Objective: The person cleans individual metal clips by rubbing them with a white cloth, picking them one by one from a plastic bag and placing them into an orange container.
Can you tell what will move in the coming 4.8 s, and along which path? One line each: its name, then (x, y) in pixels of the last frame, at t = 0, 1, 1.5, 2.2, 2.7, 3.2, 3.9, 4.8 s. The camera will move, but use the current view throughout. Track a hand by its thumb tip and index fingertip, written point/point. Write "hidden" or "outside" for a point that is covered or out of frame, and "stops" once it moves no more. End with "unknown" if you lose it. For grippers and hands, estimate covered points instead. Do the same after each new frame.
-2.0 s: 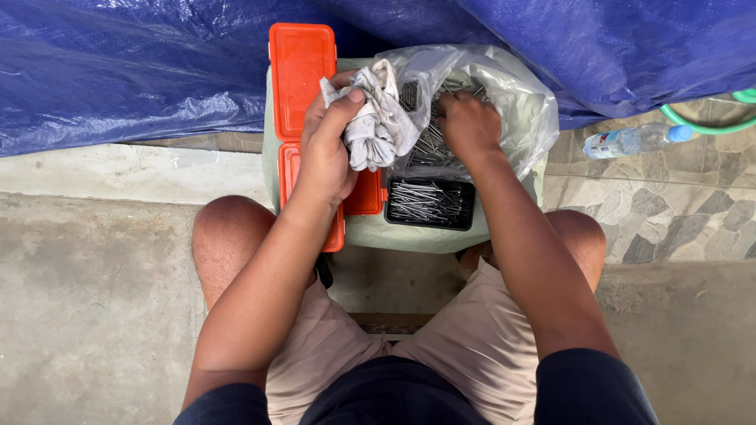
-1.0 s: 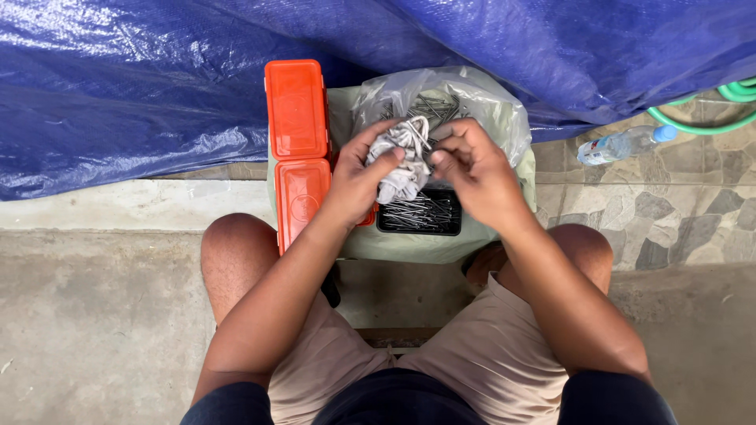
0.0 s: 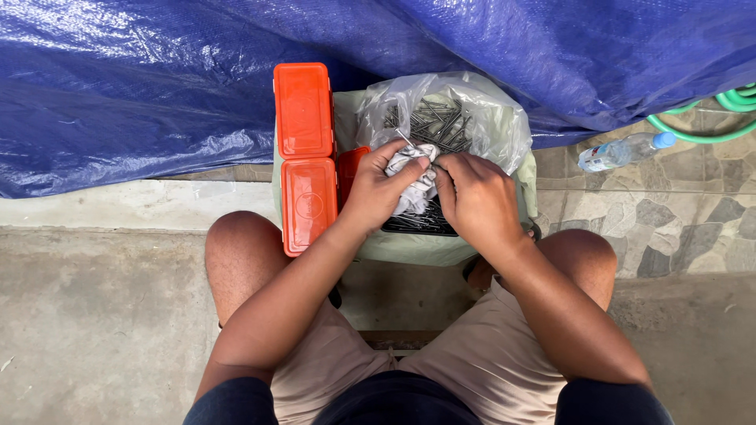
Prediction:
crumpled white cloth: (413, 176) (434, 175) (363, 132) (371, 139) (376, 140) (392, 147) (422, 183) (427, 190)
thin metal nail: (416, 150) (455, 184) (442, 205) hidden hidden hidden hidden hidden
thin metal nail: hidden hidden hidden hidden hidden (442, 125) (443, 187) (432, 165)
left hand: (427, 165)/(425, 152) (449, 178)/(447, 168) (373, 128)/(367, 103) (327, 106)/(370, 93) (361, 128)/(364, 109) (385, 132)/(384, 104) (430, 167)/(425, 153) (436, 173)/(430, 168)
right hand: (439, 167)/(439, 167) (452, 194)/(454, 187) (459, 208)/(454, 204) (468, 159)/(465, 154) (453, 149)/(436, 134) (447, 136)/(442, 128) (451, 195)/(456, 199) (453, 184)/(456, 191)

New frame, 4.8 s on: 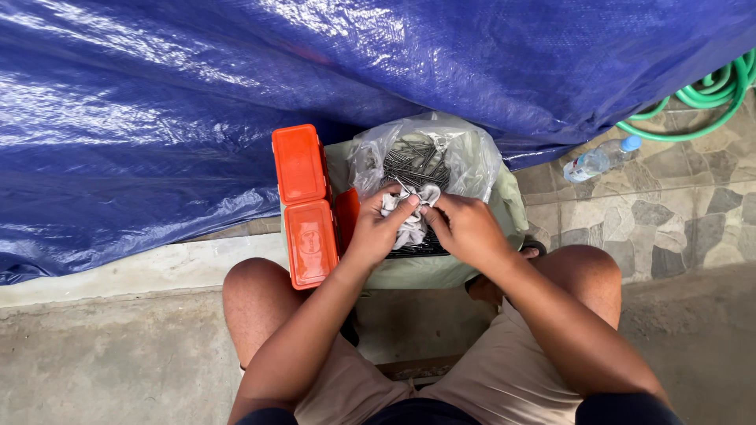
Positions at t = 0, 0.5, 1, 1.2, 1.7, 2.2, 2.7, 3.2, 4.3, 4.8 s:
crumpled white cloth: (410, 216) (416, 220) (405, 209) (392, 196) (343, 170) (340, 172) (339, 169) (368, 175) (392, 192) (413, 207)
thin metal nail: (410, 194) (420, 205) (424, 203) (418, 200) (411, 238) hidden hidden hidden hidden hidden
thin metal nail: hidden hidden hidden hidden hidden hidden hidden (433, 161) (411, 192) hidden
left hand: (415, 200)/(410, 197) (426, 216)/(424, 209) (422, 206)/(417, 189) (406, 193)/(401, 184) (338, 164)/(346, 153) (318, 158)/(328, 151) (319, 158)/(327, 150) (348, 167)/(361, 161) (392, 182)/(391, 176) (418, 207)/(415, 198)
right hand: (429, 207)/(433, 213) (426, 193)/(428, 188) (424, 208)/(425, 200) (425, 205)/(425, 198) (419, 244)/(416, 231) (422, 179)/(424, 177) (425, 180)/(433, 179) (435, 164)/(432, 165) (418, 197)/(423, 204) unknown

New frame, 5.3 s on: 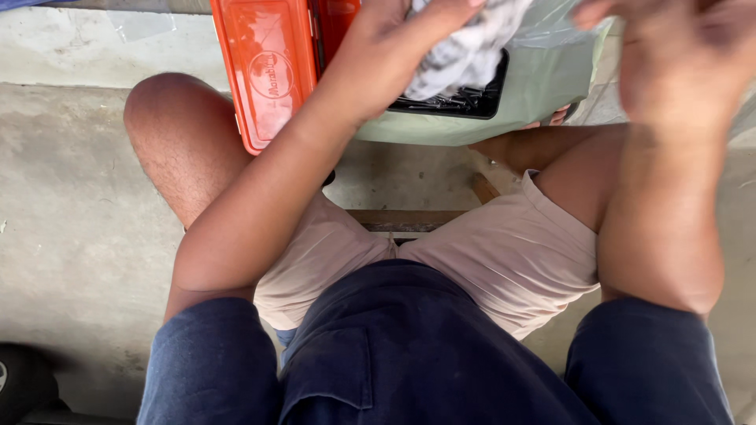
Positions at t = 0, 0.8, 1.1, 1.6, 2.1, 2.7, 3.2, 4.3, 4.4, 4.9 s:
crumpled white cloth: (461, 47) outside outside outside outside outside outside (433, 2) outside (429, 8)
thin metal nail: hidden hidden hidden hidden outside outside outside outside outside (470, 8)
left hand: (470, 3)/(471, 9) outside outside outside outside outside outside outside outside outside
right hand: outside/(588, 4) (459, 86)/(456, 56) outside outside outside outside outside outside/(487, 22) (480, 0)/(487, 38) (475, 11)/(483, 37)

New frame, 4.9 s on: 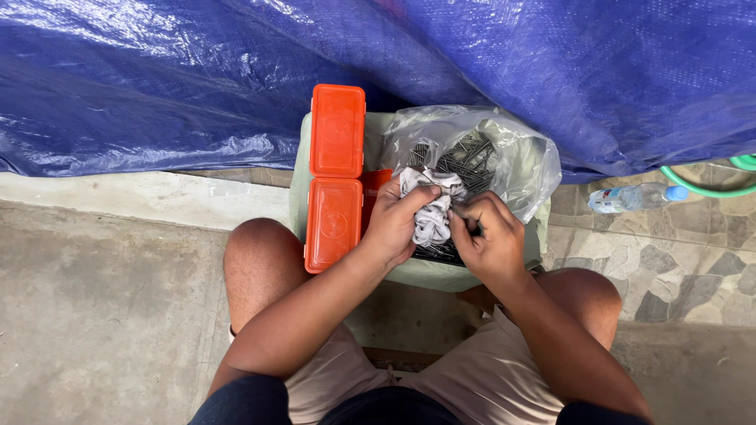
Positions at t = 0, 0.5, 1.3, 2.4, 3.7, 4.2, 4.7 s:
crumpled white cloth: (430, 203) (439, 209) (398, 147) (459, 219) (384, 161) (383, 162) (410, 169)
thin metal nail: (451, 205) (460, 206) (450, 185) hidden hidden hidden hidden
left hand: (438, 188)/(434, 185) (450, 196)/(445, 191) (389, 134)/(395, 132) (471, 230)/(470, 214) (392, 155)/(398, 147) (390, 155)/(376, 118) (409, 176)/(401, 140)
right hand: (453, 207)/(459, 219) (463, 206)/(466, 213) (467, 202)/(470, 205) (473, 197)/(477, 201) (460, 166)/(456, 162) (446, 175)/(440, 178) (491, 175)/(493, 173)

